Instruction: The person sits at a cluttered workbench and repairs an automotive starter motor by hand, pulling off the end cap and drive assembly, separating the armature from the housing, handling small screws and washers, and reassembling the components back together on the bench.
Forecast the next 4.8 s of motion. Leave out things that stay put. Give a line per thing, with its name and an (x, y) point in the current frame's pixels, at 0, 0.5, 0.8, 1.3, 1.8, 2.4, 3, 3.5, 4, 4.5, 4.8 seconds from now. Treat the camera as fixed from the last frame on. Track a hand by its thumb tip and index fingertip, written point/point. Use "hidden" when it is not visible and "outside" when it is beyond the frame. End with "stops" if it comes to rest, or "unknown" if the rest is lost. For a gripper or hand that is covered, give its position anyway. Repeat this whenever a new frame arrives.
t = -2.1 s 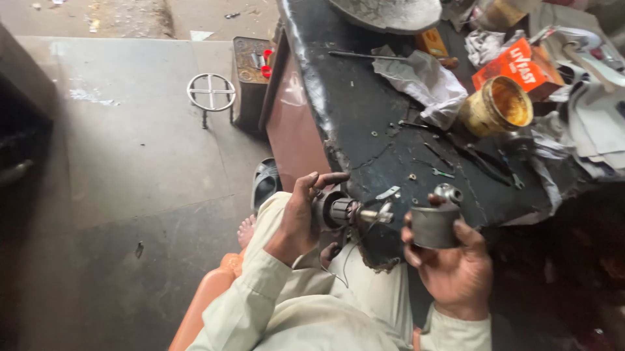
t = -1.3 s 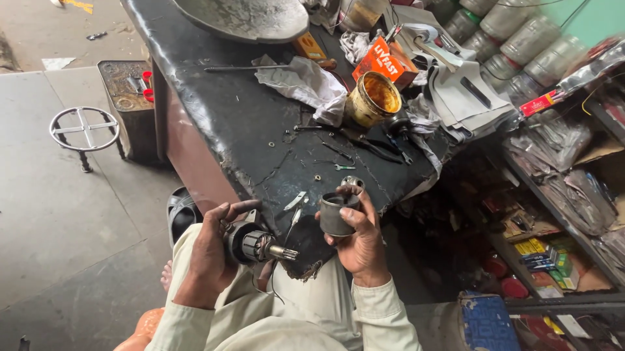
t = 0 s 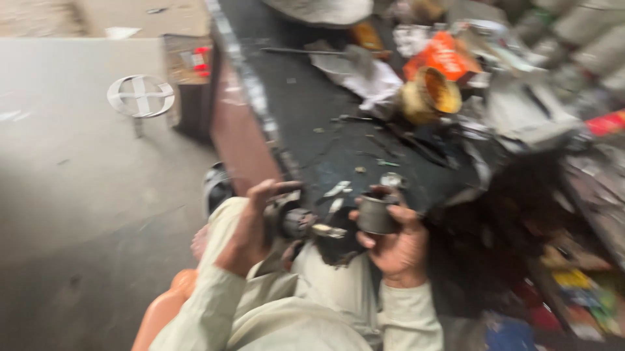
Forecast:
starter motor armature with end bracket: (295, 222) (289, 223) (285, 223) (289, 217) (308, 211) (295, 207) (308, 216) (305, 217) (297, 219) (282, 217) (279, 221)
cylindrical metal motor housing: (377, 214) (374, 216) (373, 217) (372, 222) (382, 217) (377, 205) (346, 201) (336, 208) (328, 211) (311, 210) (312, 209)
left hand: (268, 181)/(300, 185) (268, 197)/(311, 190) (265, 202)/(308, 189) (264, 203)/(287, 175) (260, 180)/(283, 160) (270, 196)/(293, 184) (290, 199)/(301, 197) (285, 201)/(298, 198) (281, 202)/(293, 198) (275, 200)/(286, 196) (271, 202)/(283, 197)
right hand: (396, 209)/(378, 188) (391, 212)/(371, 191) (390, 214)/(369, 191) (395, 218)/(373, 194) (410, 201)/(389, 198) (397, 184)/(378, 184) (347, 182)/(341, 179) (332, 199)/(331, 186) (315, 208)/(326, 186) (295, 221)/(315, 179) (288, 222)/(326, 175)

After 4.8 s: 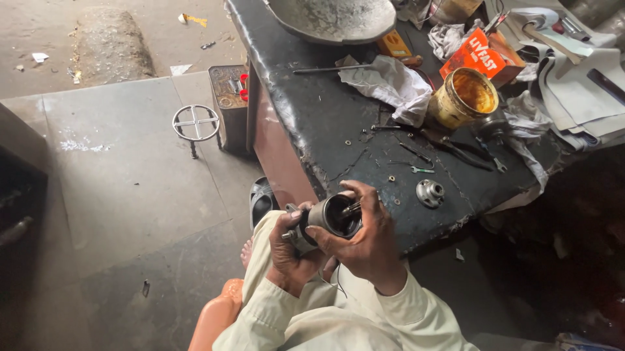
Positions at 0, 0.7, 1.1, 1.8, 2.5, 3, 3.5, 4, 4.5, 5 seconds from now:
starter motor armature with end bracket: (306, 230) (298, 227) (299, 221) (331, 189) (311, 194) (321, 182) (339, 170) (352, 170) (349, 166) (346, 155)
cylindrical metal motor housing: (334, 217) (330, 217) (328, 209) (340, 186) (310, 181) (320, 168) (354, 153) (350, 149) (352, 145) (341, 137)
left hand: (297, 213)/(309, 207) (289, 213)/(302, 205) (288, 204)/(305, 203) (302, 182)/(328, 173) (303, 175)/(319, 171) (312, 169)/(331, 160) (322, 146)/(350, 154) (357, 129)/(347, 118) (356, 128)/(354, 122) (359, 134)/(348, 113)
right hand: (312, 231)/(346, 184) (304, 238)/(346, 182) (307, 233)/(331, 185) (324, 209)/(355, 161) (377, 184)/(373, 159) (393, 146)/(405, 152) (348, 195)/(359, 156) (340, 185)/(364, 144) (355, 166)/(347, 150) (344, 168)/(342, 159)

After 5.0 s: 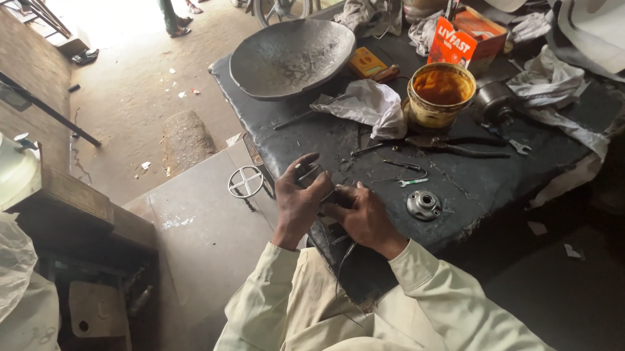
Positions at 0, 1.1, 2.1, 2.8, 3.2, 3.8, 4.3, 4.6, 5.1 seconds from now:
starter motor armature with end bracket: (324, 195) (331, 201) (346, 213) (308, 235) (314, 231) (321, 225) (313, 202) (306, 199) (312, 206)
cylindrical metal motor housing: (314, 180) (323, 189) (356, 211) (326, 242) (330, 236) (337, 231) (320, 199) (320, 195) (331, 210)
metal clip with wire: hidden hidden hidden hidden hidden hidden (332, 230) (369, 211) (356, 209)
left hand: (327, 173)/(318, 156) (338, 188)/(322, 156) (329, 211)/(309, 170) (293, 242)/(306, 214) (294, 236)/(305, 211) (306, 228)/(319, 205) (284, 208)/(304, 189) (286, 199)/(295, 186) (303, 203)/(305, 184)
right hand: (322, 208)/(325, 199) (330, 229)/(341, 194) (340, 225)/(353, 192) (314, 269)/(330, 219) (329, 257)/(340, 214) (333, 249)/(348, 209) (318, 239)/(322, 231) (358, 223)/(373, 223) (339, 235)/(343, 181)

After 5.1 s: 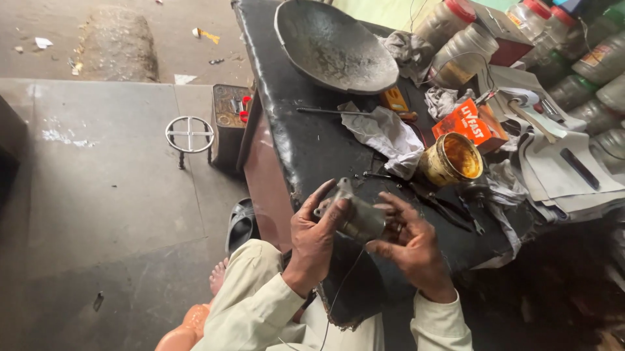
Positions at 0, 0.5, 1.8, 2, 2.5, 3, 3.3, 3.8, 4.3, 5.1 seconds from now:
starter motor armature with end bracket: (342, 208) (342, 217) (335, 220) (336, 219) (339, 219) (339, 220) (341, 223) (331, 210) (320, 214) (339, 208)
cylindrical metal motor housing: (361, 219) (349, 236) (343, 240) (344, 240) (346, 240) (349, 240) (350, 243) (340, 226) (331, 230) (359, 211)
left hand: (340, 202)/(336, 182) (332, 196)/(338, 193) (323, 200)/(342, 195) (324, 199)/(343, 195) (326, 201)/(344, 194) (326, 202)/(345, 195) (329, 206)/(347, 198) (312, 191)/(333, 185) (302, 195)/(329, 188) (322, 194)/(345, 191)
right hand: (370, 247)/(382, 196) (339, 257)/(341, 230) (329, 260)/(351, 228) (330, 260)/(353, 225) (330, 260)/(354, 224) (334, 257)/(341, 241) (335, 260)/(345, 243) (330, 252)/(351, 221) (315, 257)/(341, 217) (366, 221)/(371, 199)

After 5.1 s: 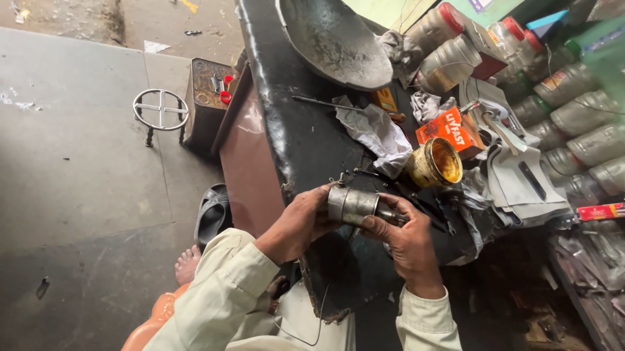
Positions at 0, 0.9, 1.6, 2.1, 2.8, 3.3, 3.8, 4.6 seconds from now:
starter motor armature with end bracket: (341, 203) (344, 184) (342, 169) (341, 166) (337, 166) (340, 166) (349, 172) (310, 176)
cylindrical metal motor housing: (360, 208) (353, 194) (347, 179) (347, 177) (342, 179) (345, 178) (354, 183) (321, 185)
round metal end cap: (399, 245) (399, 245) (399, 245) (399, 245) (399, 245) (414, 231) (416, 238) (425, 233)
metal clip with wire: (367, 217) (367, 217) (383, 230) (485, 238) (459, 221) stops
left hand: (326, 187)/(346, 187) (360, 212)/(346, 171) (343, 206)/(345, 146) (340, 205)/(344, 141) (337, 203)/(337, 145) (343, 200)/(339, 144) (350, 207)/(346, 149) (331, 204)/(300, 152)
right hand: (371, 219)/(373, 198) (373, 229)/(395, 201) (370, 266)/(376, 255) (521, 254)/(509, 252) (422, 258)/(424, 245) (427, 241)/(422, 230) (436, 249)/(423, 235) (438, 243)/(429, 234)

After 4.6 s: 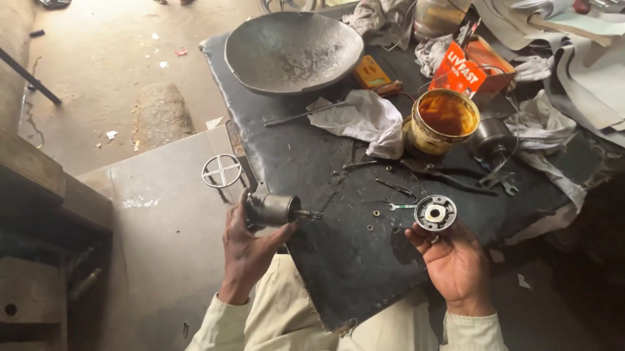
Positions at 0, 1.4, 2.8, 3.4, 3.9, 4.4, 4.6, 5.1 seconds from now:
starter motor armature with end bracket: (264, 207) (269, 237) (270, 245) (265, 251) (274, 249) (272, 251) (270, 249) (277, 252)
cylindrical metal motor housing: (280, 210) (283, 233) (278, 246) (281, 251) (290, 259) (285, 263) (282, 262) (288, 265)
round metal end cap: (436, 214) (361, 222) (330, 231) (348, 241) (338, 243) (343, 241) (344, 241) (348, 239)
left hand: (294, 226)/(249, 188) (286, 257)/(282, 220) (268, 270)/(278, 231) (286, 274)/(272, 232) (292, 283)/(264, 226) (290, 294)/(269, 230) (292, 299)/(267, 229) (290, 292)/(270, 227)
right hand: (452, 222)/(436, 215) (392, 218)/(373, 222) (360, 221)/(338, 227) (352, 242)/(358, 225) (313, 277)/(317, 267) (276, 293)/(287, 248) (266, 298)/(271, 255) (344, 252)/(356, 227)

